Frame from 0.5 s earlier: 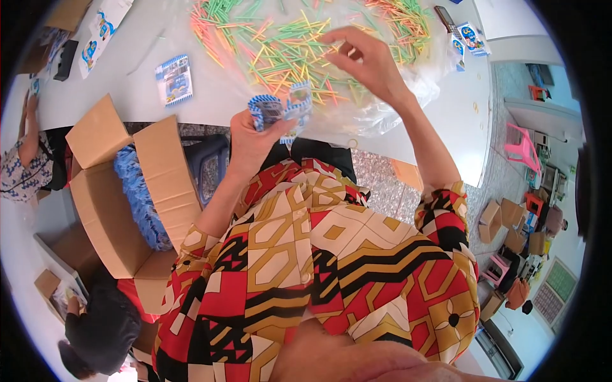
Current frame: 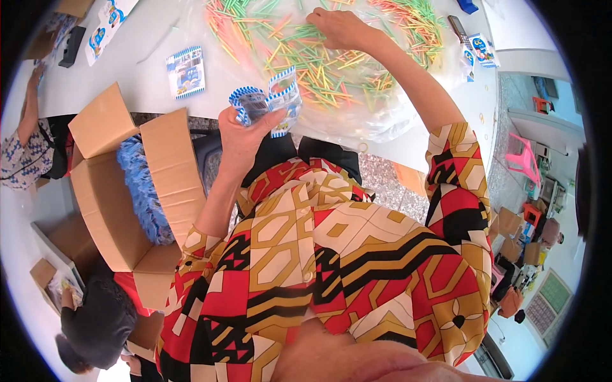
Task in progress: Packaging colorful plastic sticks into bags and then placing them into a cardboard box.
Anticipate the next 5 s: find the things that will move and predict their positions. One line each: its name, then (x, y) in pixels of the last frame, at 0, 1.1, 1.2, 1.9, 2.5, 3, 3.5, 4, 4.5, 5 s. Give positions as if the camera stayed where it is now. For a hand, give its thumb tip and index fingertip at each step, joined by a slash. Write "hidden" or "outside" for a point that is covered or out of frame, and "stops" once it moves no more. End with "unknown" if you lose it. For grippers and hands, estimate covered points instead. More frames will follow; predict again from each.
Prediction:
stack of blue-and-white plastic bags: (248, 104) (255, 87) (262, 83) (295, 70) (302, 70) (311, 62) (298, 51) (302, 63) (312, 66) (324, 65)
small clear bag with blue striped edges: (283, 98) (297, 83) (304, 80) (345, 68) (346, 71) (364, 61) (357, 51) (471, 84) (473, 125) (462, 118)
bunch of colorful plastic sticks: hidden (366, 27) (351, 46) (395, 35) (376, 41) (359, 55) hidden hidden hidden hidden
left hand: (280, 113)/(275, 101) (289, 96)/(283, 84) (294, 93)/(288, 82) (311, 79)/(308, 70) (318, 79)/(315, 70) (327, 75)/(327, 64) (324, 69)/(323, 56) (308, 54)/(317, 46) (319, 55)/(327, 50) (336, 65)/(340, 59)
right hand: (325, 36)/(312, 23) (360, 29)/(362, 26) (348, 47)/(346, 40) (372, 44)/(368, 41) (356, 53)/(354, 50) (369, 32)/(357, 32) (372, 50)/(367, 42) (462, 88)/(461, 79) (463, 124)/(464, 119) (459, 102)/(467, 96)

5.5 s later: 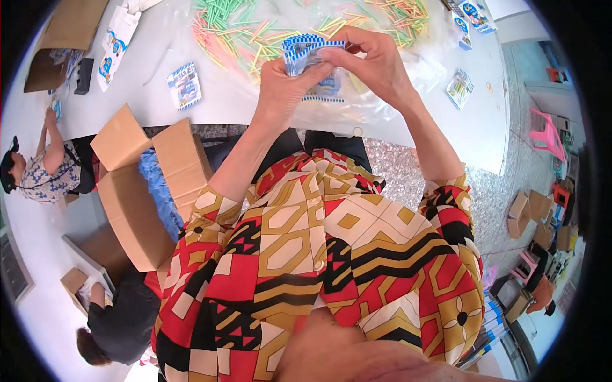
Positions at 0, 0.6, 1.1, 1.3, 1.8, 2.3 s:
stack of blue-and-white plastic bags: (312, 65) (303, 64) (281, 62) (269, 66) (269, 71) (215, 77)
left hand: (326, 67)/(325, 58) (321, 72)/(317, 59) (297, 67)/(289, 55) (287, 70)/(278, 56) (286, 74)/(276, 62) (233, 76)/(221, 64)
right hand: (326, 58)/(326, 52) (332, 53)/(326, 38) (372, 17)/(369, 6) outside outside outside

